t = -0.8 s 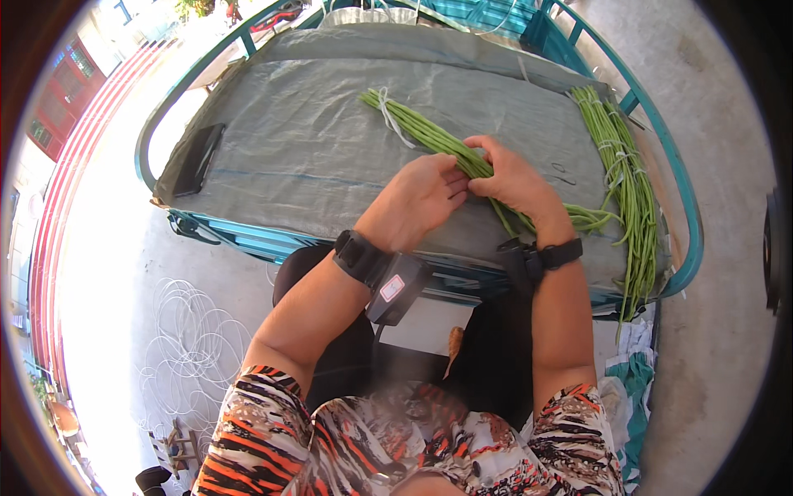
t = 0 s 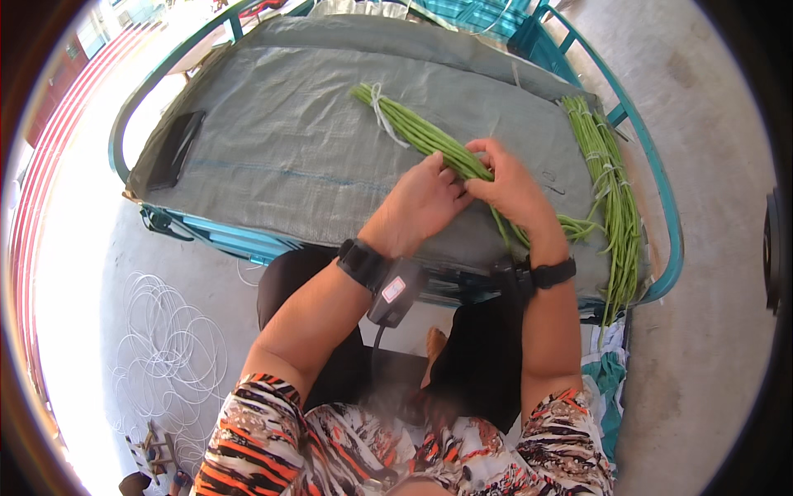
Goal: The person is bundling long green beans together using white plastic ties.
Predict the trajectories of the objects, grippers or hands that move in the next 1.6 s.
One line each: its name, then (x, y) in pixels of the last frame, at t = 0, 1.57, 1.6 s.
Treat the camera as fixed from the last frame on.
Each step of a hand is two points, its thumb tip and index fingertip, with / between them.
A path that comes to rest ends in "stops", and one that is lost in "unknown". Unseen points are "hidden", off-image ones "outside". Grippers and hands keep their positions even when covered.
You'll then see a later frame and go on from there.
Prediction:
left hand: (446, 149)/(468, 152) (455, 175)/(464, 169) (454, 175)/(464, 168)
right hand: (473, 181)/(470, 150) (618, 173)/(619, 173) (619, 170)/(619, 170)

